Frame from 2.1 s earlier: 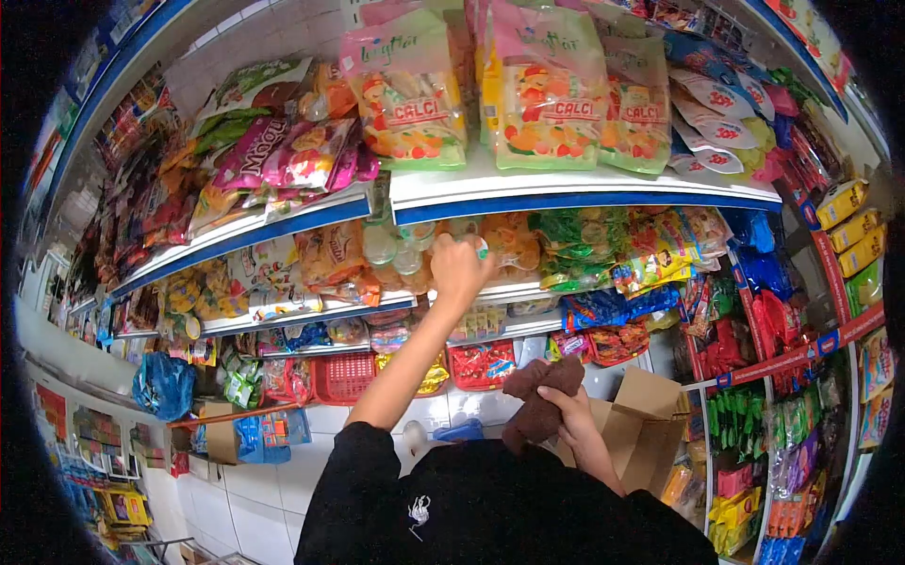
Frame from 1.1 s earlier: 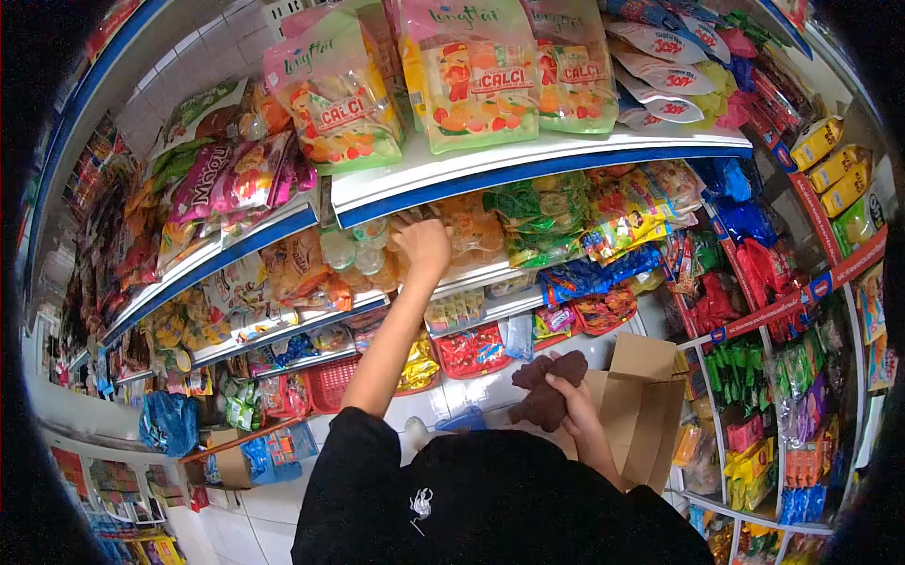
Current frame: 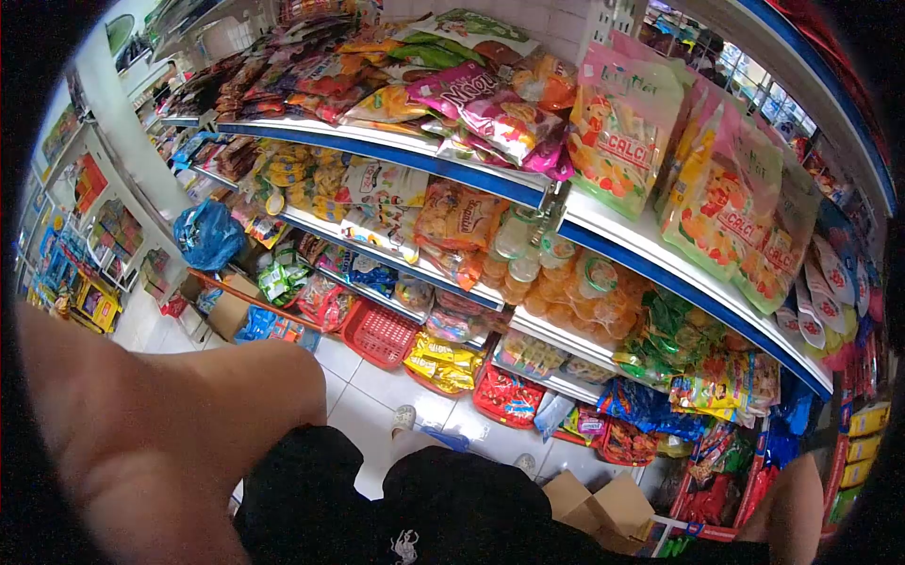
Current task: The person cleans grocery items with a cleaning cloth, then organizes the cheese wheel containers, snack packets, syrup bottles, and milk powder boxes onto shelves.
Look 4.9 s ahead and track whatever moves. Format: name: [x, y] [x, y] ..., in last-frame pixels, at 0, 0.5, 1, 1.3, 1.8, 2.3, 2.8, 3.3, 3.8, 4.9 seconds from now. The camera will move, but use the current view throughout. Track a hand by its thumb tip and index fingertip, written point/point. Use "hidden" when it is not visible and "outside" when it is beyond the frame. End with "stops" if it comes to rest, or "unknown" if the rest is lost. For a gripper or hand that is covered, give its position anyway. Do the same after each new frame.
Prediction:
brown cleaning cloth: hidden hidden [686, 529] [628, 442] [557, 447] [552, 423] [525, 400] hidden hidden hidden
pink Mogu snack bag: [484, 110] [484, 110] [484, 110] [484, 110] [484, 110] [480, 113] [538, 261] [523, 317] [501, 333] [521, 361]
left hand: [562, 417]/[622, 372] [539, 407]/[600, 366] [522, 393]/[588, 362] [495, 381]/[550, 356] [550, 200]/[556, 147] [520, 155]/[507, 124] [426, 344]/[449, 286] [491, 361]/[477, 308] [436, 364]/[469, 318] [479, 367]/[476, 300]
right hand: [698, 356]/[719, 286] [696, 350]/[719, 275] [776, 462]/[764, 394] [626, 427]/[629, 389] [568, 445]/[558, 412] [579, 405]/[564, 382] [593, 359]/[546, 335] [557, 364]/[531, 325] [516, 349]/[499, 305] [527, 346]/[521, 326]

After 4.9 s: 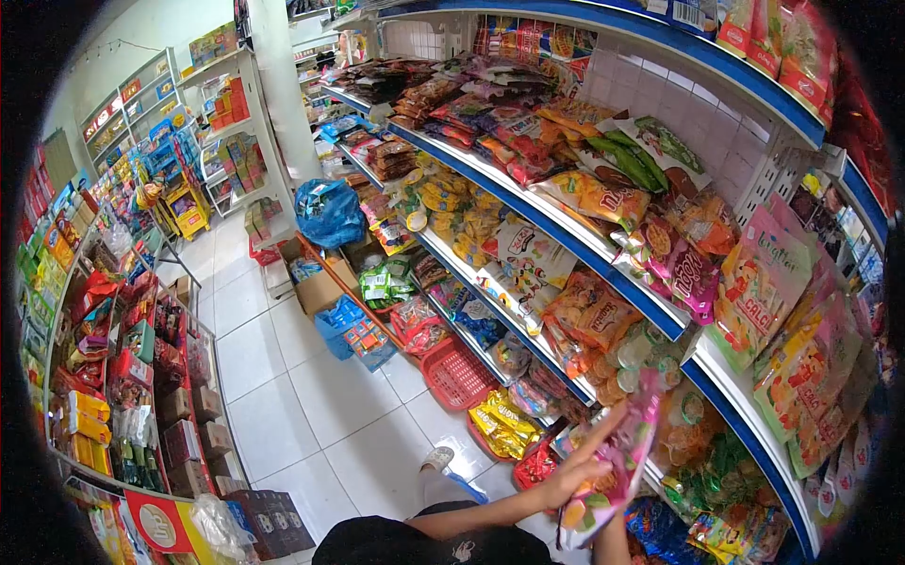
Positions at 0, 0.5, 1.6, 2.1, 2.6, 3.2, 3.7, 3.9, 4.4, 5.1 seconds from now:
brown cleaning cloth: hidden [635, 428] [584, 460] [615, 483] [599, 495] [641, 491] [606, 483] [655, 487] [583, 482] [612, 493]
pink Mogu snack bag: [615, 463] [601, 450] [591, 406] [578, 458] [589, 416] [584, 435] [608, 427] [618, 477] hidden hidden
left hand: [605, 463]/[615, 408] [593, 464]/[607, 422] [561, 464]/[589, 448] [573, 461]/[564, 427] [553, 411]/[559, 387] [570, 422]/[592, 427] [578, 429]/[601, 429] [599, 467]/[616, 472] unknown
right hand: [627, 453]/[621, 433] [622, 447]/[623, 402] [549, 480]/[570, 430] [608, 430]/[607, 402] [586, 484]/[604, 462] [631, 484]/[673, 467] [558, 517]/[596, 473] [649, 476]/[672, 443] [552, 510]/[579, 469] [588, 492]/[633, 466]

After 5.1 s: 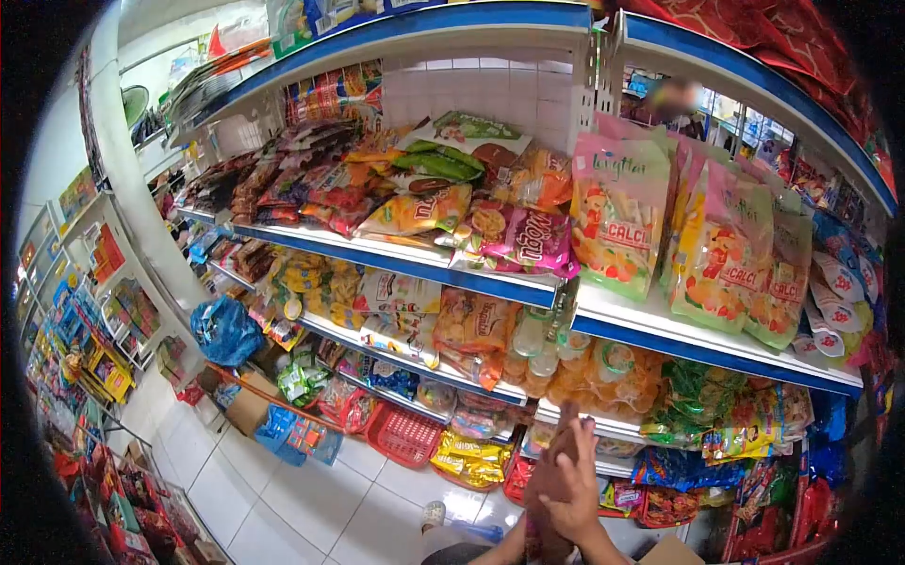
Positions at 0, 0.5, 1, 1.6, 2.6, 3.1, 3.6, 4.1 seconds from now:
brown cleaning cloth: [549, 487] [569, 508] [581, 497] [603, 478] [525, 518] [522, 515] [521, 527] [507, 528]
pink Mogu snack bag: hidden [534, 488] [588, 507] [547, 532] [486, 472] [461, 479] [468, 494] [445, 501]
right hand: [529, 495]/[550, 454] [561, 513]/[582, 468] [586, 489]/[563, 470] [578, 522]/[596, 465] [514, 528]/[525, 500] [516, 521]/[518, 508] [511, 538]/[509, 532] [496, 534]/[499, 527]

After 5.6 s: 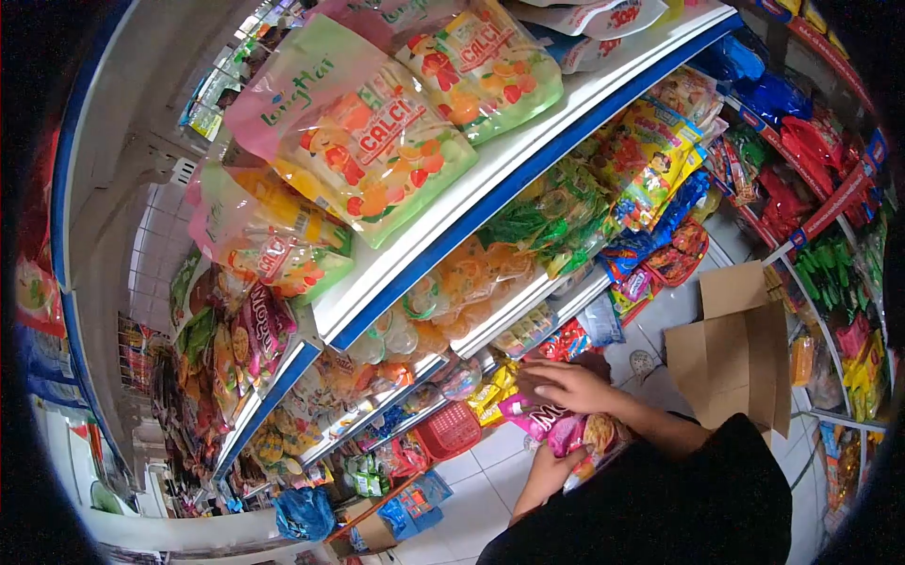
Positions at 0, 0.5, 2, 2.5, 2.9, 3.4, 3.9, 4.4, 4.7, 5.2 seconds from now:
brown cleaning cloth: [537, 381] [551, 392] [520, 417] [530, 444] [490, 465] [470, 495] [498, 479] [524, 471] [515, 463] [551, 477]
pink Mogu snack bag: [563, 424] [541, 396] [464, 384] [449, 435] [434, 448] [447, 463] [416, 463] [448, 449] [464, 443] [498, 438]
left hand: [586, 451]/[578, 424] [571, 450]/[567, 428] [498, 441]/[484, 415] [432, 477]/[429, 450] [417, 469]/[424, 459] [432, 456]/[453, 449] [386, 472]/[410, 470] [413, 458]/[430, 457] [426, 447]/[444, 449] [460, 438]/[479, 439]
right hand: [539, 391]/[527, 369] [560, 408]/[557, 382] [521, 412]/[505, 389] [506, 391]/[474, 392] [456, 459]/[450, 429] [399, 442]/[402, 417] [469, 462]/[469, 440] [500, 448]/[491, 436] [484, 417]/[459, 421] [495, 452]/[489, 448]

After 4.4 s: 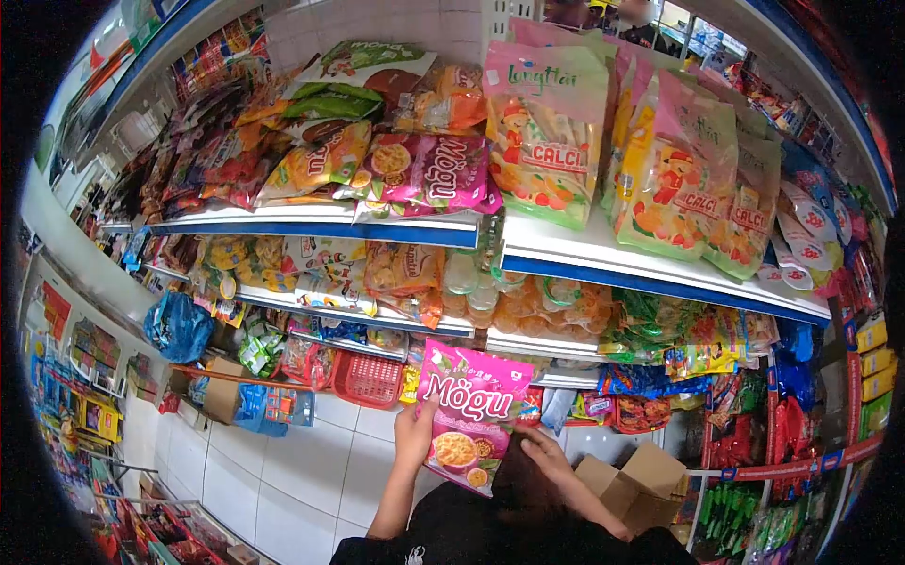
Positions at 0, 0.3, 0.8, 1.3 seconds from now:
brown cleaning cloth: [520, 473] [547, 462] [538, 491] hidden
pink Mogu snack bag: [470, 414] [496, 419] [513, 434] [470, 412]
left hand: [432, 398]/[439, 407] [463, 399]/[465, 410] [489, 412]/[491, 423] [444, 407]/[451, 411]
right hand: [520, 443]/[511, 428] [555, 412]/[524, 401] [518, 444]/[499, 436] [490, 461]/[476, 451]

